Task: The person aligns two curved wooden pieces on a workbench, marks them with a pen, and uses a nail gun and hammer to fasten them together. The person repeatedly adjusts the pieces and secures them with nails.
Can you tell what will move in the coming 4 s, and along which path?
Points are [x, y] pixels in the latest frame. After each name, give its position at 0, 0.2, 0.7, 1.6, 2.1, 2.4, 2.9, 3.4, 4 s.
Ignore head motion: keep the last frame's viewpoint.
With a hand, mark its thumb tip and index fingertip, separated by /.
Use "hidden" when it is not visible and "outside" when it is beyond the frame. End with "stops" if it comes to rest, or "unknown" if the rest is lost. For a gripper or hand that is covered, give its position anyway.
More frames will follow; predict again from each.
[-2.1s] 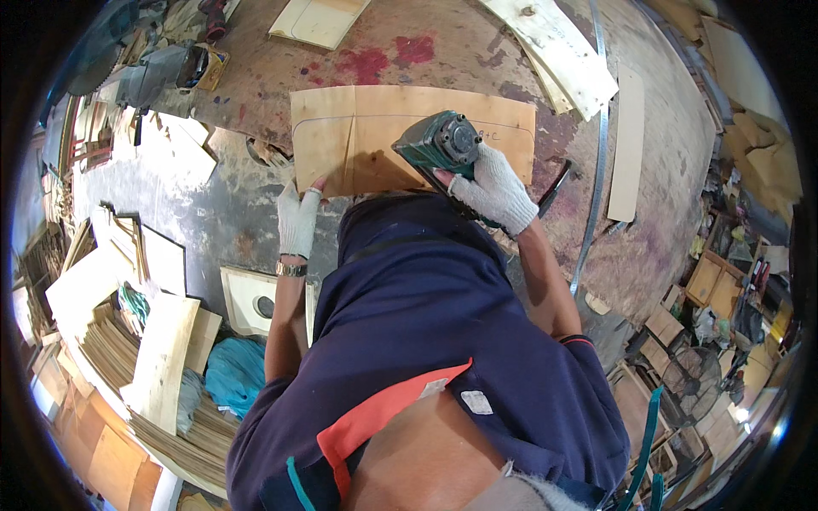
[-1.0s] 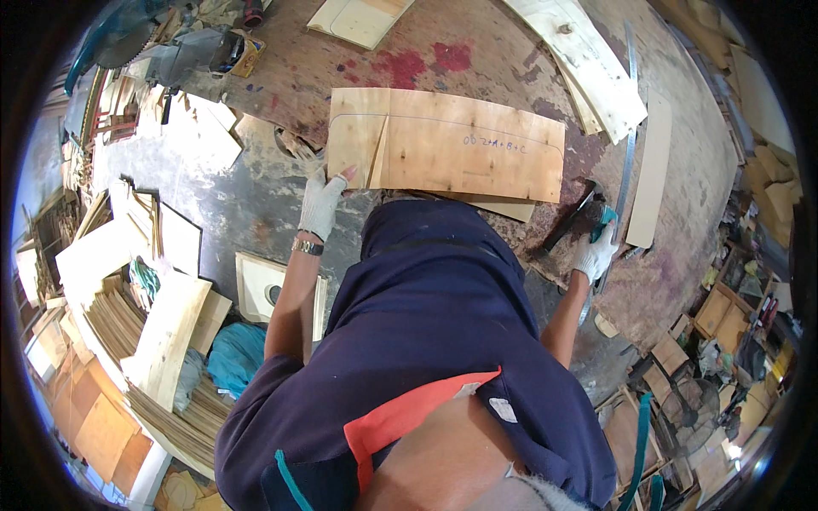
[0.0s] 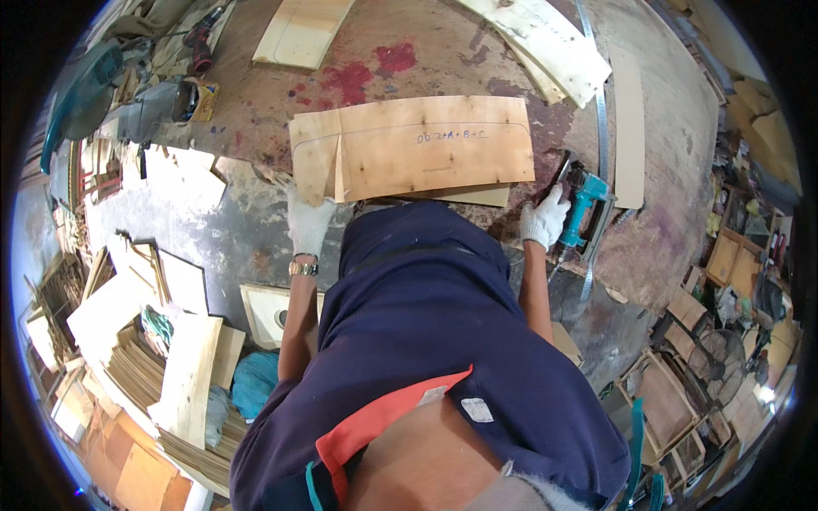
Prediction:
claw hammer with black handle: [557, 179] [555, 180] [508, 170] [496, 180] [412, 160] [410, 173] [504, 137] [439, 148] [369, 146]
orange-toned marked plywood panel: [412, 146] [411, 146] [410, 146] [409, 144] [409, 140] [412, 143] [422, 142] [404, 121] [415, 111]
left hand: [331, 197]/[306, 187] [339, 192]/[307, 187] [341, 189]/[301, 188] [340, 186]/[297, 184] [342, 182]/[299, 179] [339, 181]/[298, 180] [301, 181]/[321, 176] [286, 164]/[330, 184] [339, 143]/[312, 130]
right hand: [533, 205]/[561, 185] [539, 205]/[559, 195] [504, 198]/[509, 194] [496, 204]/[500, 201] [434, 182]/[443, 173] [440, 185]/[445, 176] [510, 163]/[506, 165] [466, 173]/[470, 170] [407, 153]/[414, 145]

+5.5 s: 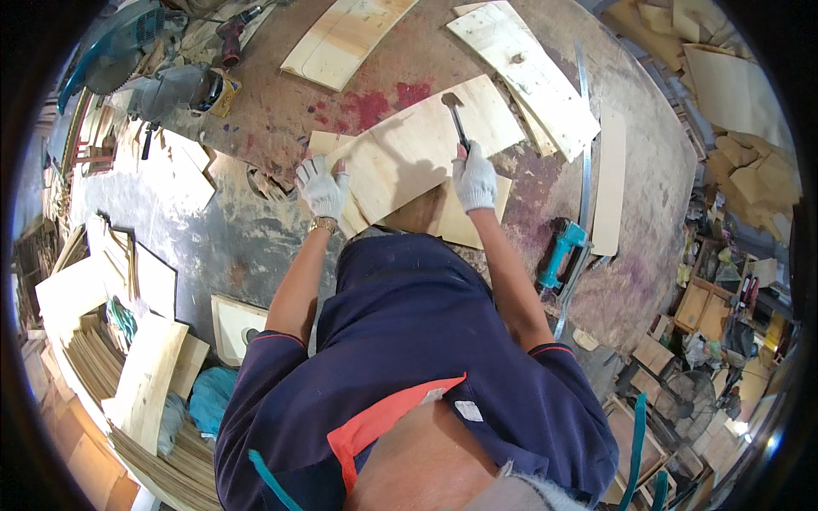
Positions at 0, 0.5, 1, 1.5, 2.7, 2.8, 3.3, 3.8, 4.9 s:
claw hammer with black handle: [459, 124] [539, 192] [544, 205] stops
orange-toned marked plywood panel: [419, 148] [423, 147] [467, 181] [452, 194] [358, 19] stops
plain plywood panel with brown streak: [454, 211] [454, 211] [454, 211] [454, 211] [454, 211] [418, 194] [414, 180] [412, 173] hidden
pale marked plywood panel with knot: [528, 73] [528, 73] [528, 73] [528, 73] [528, 73] [528, 73] [528, 73] [532, 78] [413, 174]
left hand: [342, 161]/[318, 157] [353, 169]/[324, 161] [398, 234]/[372, 221] [340, 206]/[316, 192] [316, 117]/[304, 121] [311, 147]/[295, 148] [318, 191]/[303, 187] [308, 190]/[285, 184] [310, 200]/[305, 195]
right hand: [461, 149]/[464, 153] [530, 204]/[535, 209] [526, 196]/[503, 193] [468, 198]/[464, 194] [509, 205]/[518, 194] [501, 223]/[517, 215] [493, 197]/[508, 200] [581, 145]/[581, 150] [507, 201]/[514, 208]

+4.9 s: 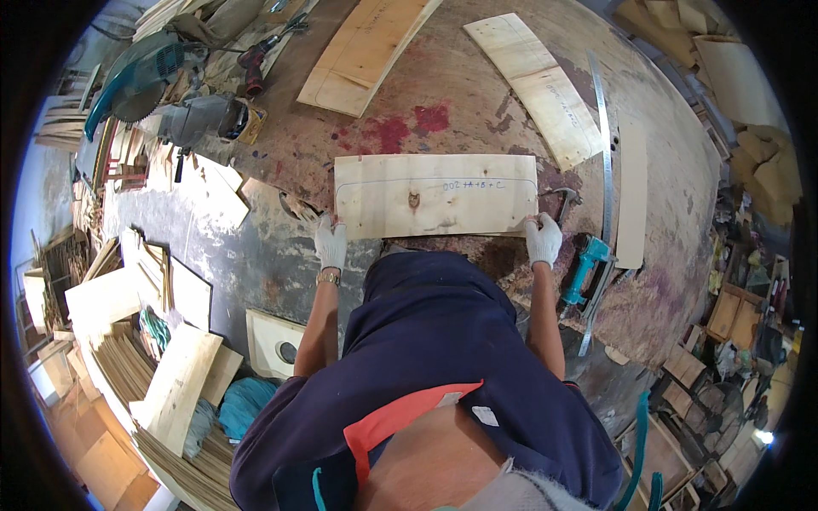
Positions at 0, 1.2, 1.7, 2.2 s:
pale marked plywood panel with knot: [436, 195] [445, 207] stops
left hand: [339, 221]/[334, 216] [328, 244]/[323, 228] stops
right hand: [529, 218]/[537, 225] [522, 254]/[524, 248] stops

